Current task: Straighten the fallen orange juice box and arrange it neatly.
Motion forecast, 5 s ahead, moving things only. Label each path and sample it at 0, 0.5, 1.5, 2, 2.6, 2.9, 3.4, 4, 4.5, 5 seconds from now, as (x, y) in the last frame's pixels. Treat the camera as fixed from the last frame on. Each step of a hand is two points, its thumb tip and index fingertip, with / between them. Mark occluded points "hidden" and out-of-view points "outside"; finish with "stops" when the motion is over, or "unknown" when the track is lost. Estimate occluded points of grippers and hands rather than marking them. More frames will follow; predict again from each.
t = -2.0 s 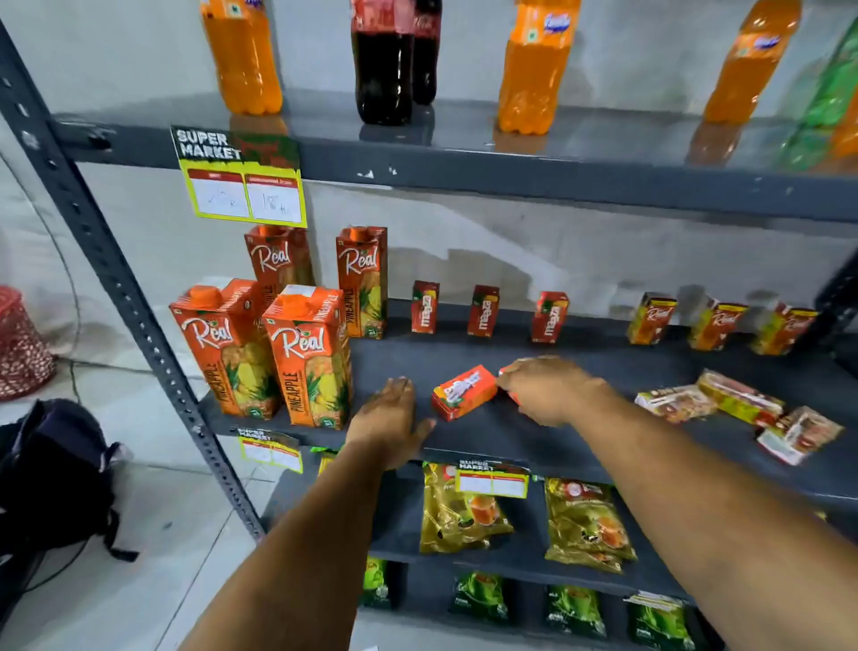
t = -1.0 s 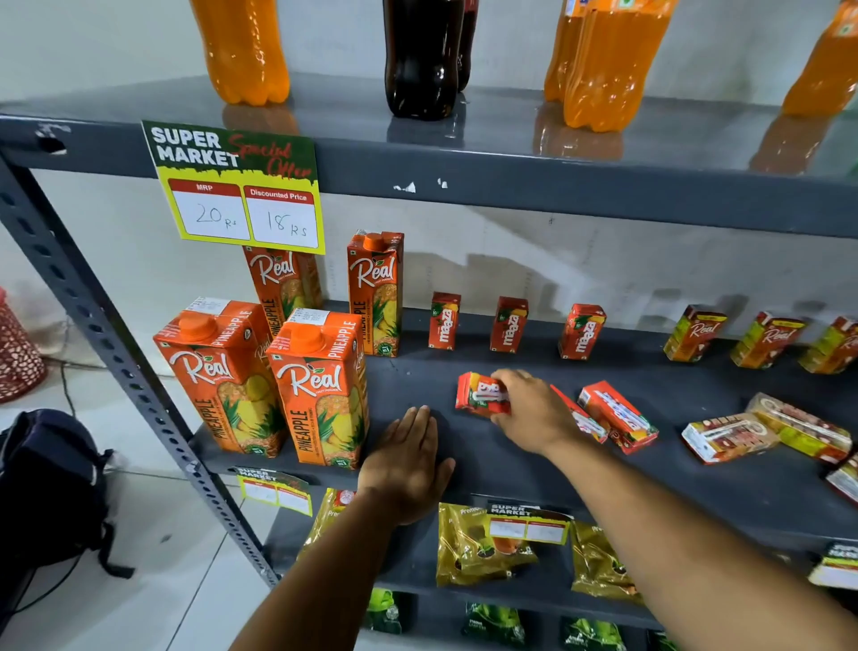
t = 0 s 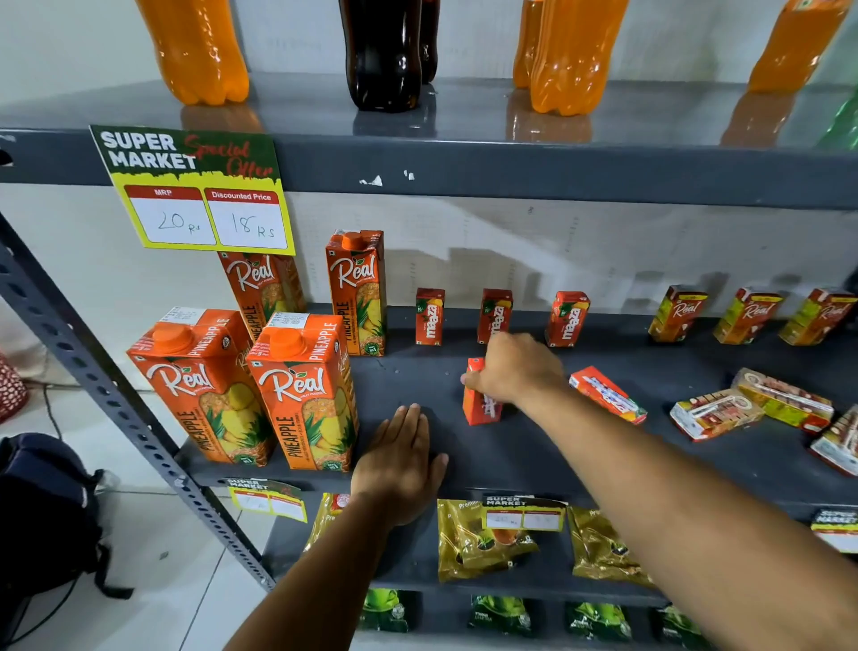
orange Maaza juice box: (563, 408) (563, 408) (552, 407) (557, 385) stops
orange Maaza juice box: (609, 396) (609, 396) (609, 396) (609, 396) (609, 396) (609, 396) (604, 397) (626, 394) (625, 390) (616, 392)
right hand: (462, 375)/(494, 363) (453, 374)/(462, 378) (562, 442)/(570, 406) (571, 370)/(530, 360) (548, 380)/(559, 352) (521, 353)/(560, 346) (602, 431)/(629, 407) (616, 386)/(605, 376) (641, 375)/(601, 360) (598, 371)/(618, 352)

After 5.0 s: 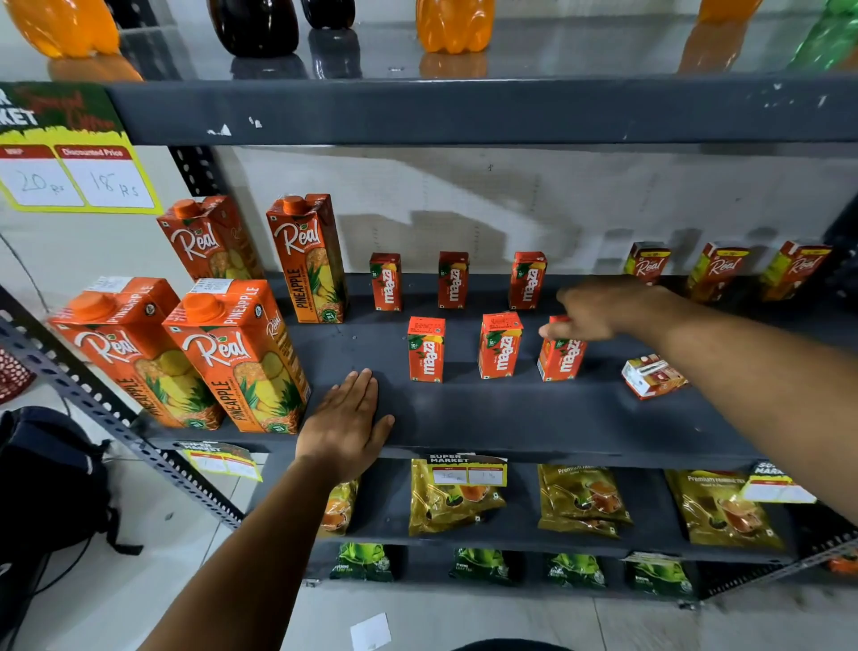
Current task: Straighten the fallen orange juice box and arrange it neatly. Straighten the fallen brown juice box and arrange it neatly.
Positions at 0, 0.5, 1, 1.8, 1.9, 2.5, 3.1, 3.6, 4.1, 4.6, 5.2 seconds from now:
small brown Real juice box: (654, 376) (654, 376) (654, 376) (646, 350) (650, 335) (663, 338) (681, 345) stops
small brown Real juice box: (741, 355) (741, 355) (741, 355) (741, 355) (741, 355) (741, 355) (741, 355) (722, 355) (733, 334) (746, 341) (748, 336)
left hand: (388, 414)/(370, 373) (482, 444)/(475, 408) (650, 421)/(611, 380) (655, 424)/(608, 375) stops
right hand: (542, 332)/(568, 312) (650, 326)/(645, 296) (763, 359)/(727, 333) (660, 372)/(649, 335) (650, 351)/(665, 320) (647, 325)/(680, 306) (704, 330)/(668, 320) (742, 381)/(743, 346) (757, 332)/(733, 309) (780, 324)/(729, 308) (748, 323)/(766, 281)

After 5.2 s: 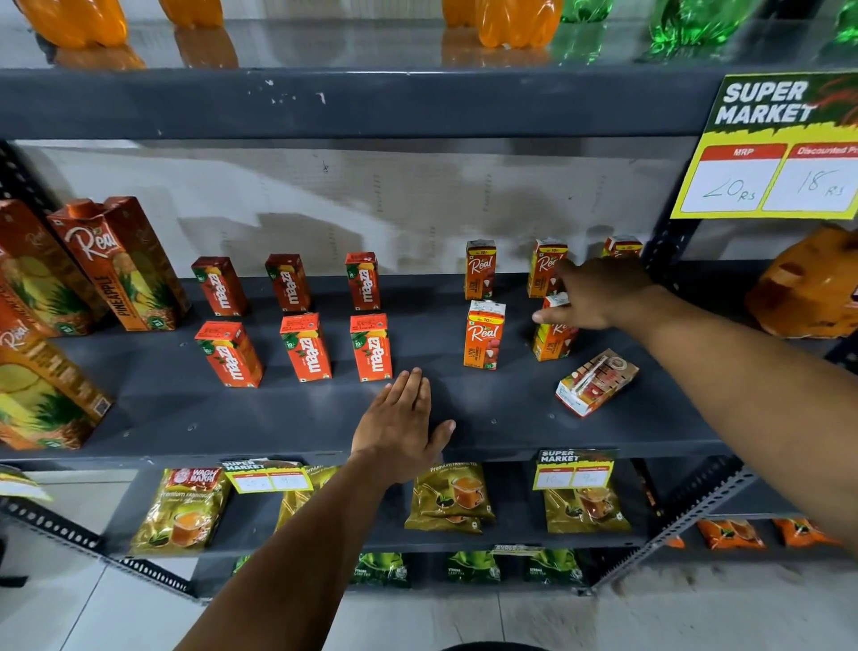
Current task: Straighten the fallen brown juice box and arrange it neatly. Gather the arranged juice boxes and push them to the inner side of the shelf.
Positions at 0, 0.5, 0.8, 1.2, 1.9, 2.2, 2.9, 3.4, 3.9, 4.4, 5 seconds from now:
small brown Real juice box: (484, 334) (484, 334) (484, 334) (484, 334) (484, 334) (484, 334) (484, 334) (484, 334) (511, 324) (521, 324) (544, 379)
small brown Real juice box: (555, 329) (558, 326) (558, 326) (558, 326) (558, 326) (558, 326) (558, 326) (558, 326) (558, 326) (556, 327) (584, 384)
small brown Real juice box: (597, 383) (587, 391) (595, 351) (638, 345) (635, 355) (638, 358) (641, 352) (641, 352) (611, 328) (594, 324) (631, 381)
left hand: (451, 419)/(425, 372) (450, 420)/(424, 373) (449, 418)/(422, 372) (449, 419)/(422, 374) (448, 419)/(423, 374) (449, 419)/(423, 373) (450, 420)/(422, 373) (475, 398)/(436, 342) (524, 355)/(506, 328) (541, 359)/(520, 322) (563, 421)/(543, 382)
right hand: (535, 317)/(562, 275) (610, 398)/(565, 359) (590, 379)/(602, 344) (600, 356)/(643, 353) (637, 349)/(644, 326) (656, 339)/(629, 322) (700, 376)/(710, 299) (641, 383)/(695, 342) (603, 355)/(599, 327) (574, 359)/(574, 325) (591, 425)/(589, 377)

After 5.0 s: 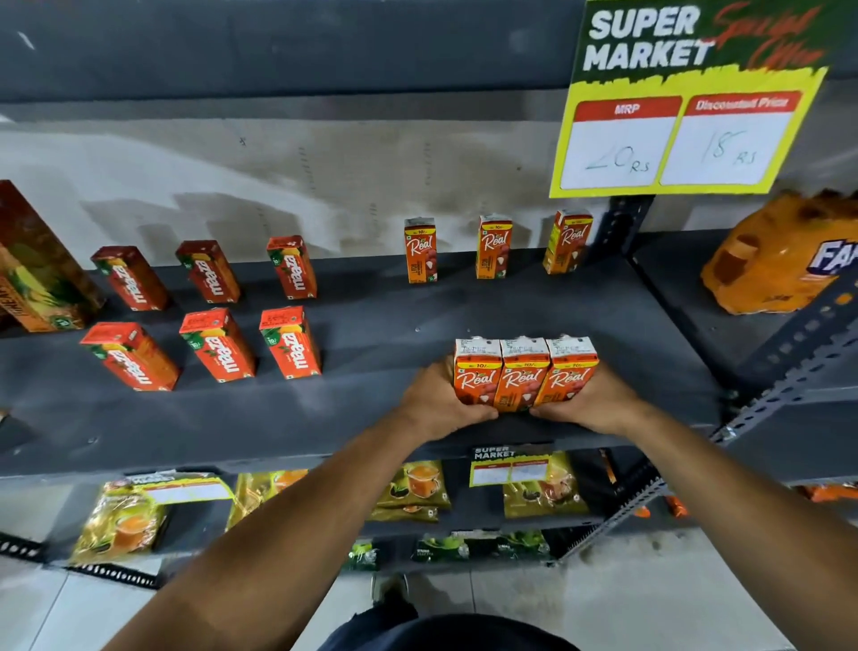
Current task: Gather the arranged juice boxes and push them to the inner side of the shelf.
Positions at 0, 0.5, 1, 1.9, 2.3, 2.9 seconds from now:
orange Maaza juice box: (130, 357) (130, 357) (130, 357) (136, 355) (194, 349) (139, 399)
orange Maaza juice box: (217, 345) (217, 345) (217, 345) (217, 345) (229, 345) (169, 398)
orange Maaza juice box: (290, 341) (290, 341) (290, 341) (295, 342) (269, 339) (218, 395)
small brown Real juice box: (477, 372) (480, 378) (481, 380) (502, 383) stops
small brown Real juice box: (521, 375) (526, 380) (526, 379) (551, 387) stops
left hand: (498, 415)/(481, 373) (504, 422)/(476, 374) (504, 427)/(469, 356) (158, 387)/(135, 346) (198, 380)/(198, 347) (154, 437)/(166, 397)
right hand: (528, 418)/(526, 368) (536, 425)/(538, 386) (539, 433)/(543, 350) (300, 376)/(324, 317) (273, 374)/(274, 348) (174, 445)/(206, 404)

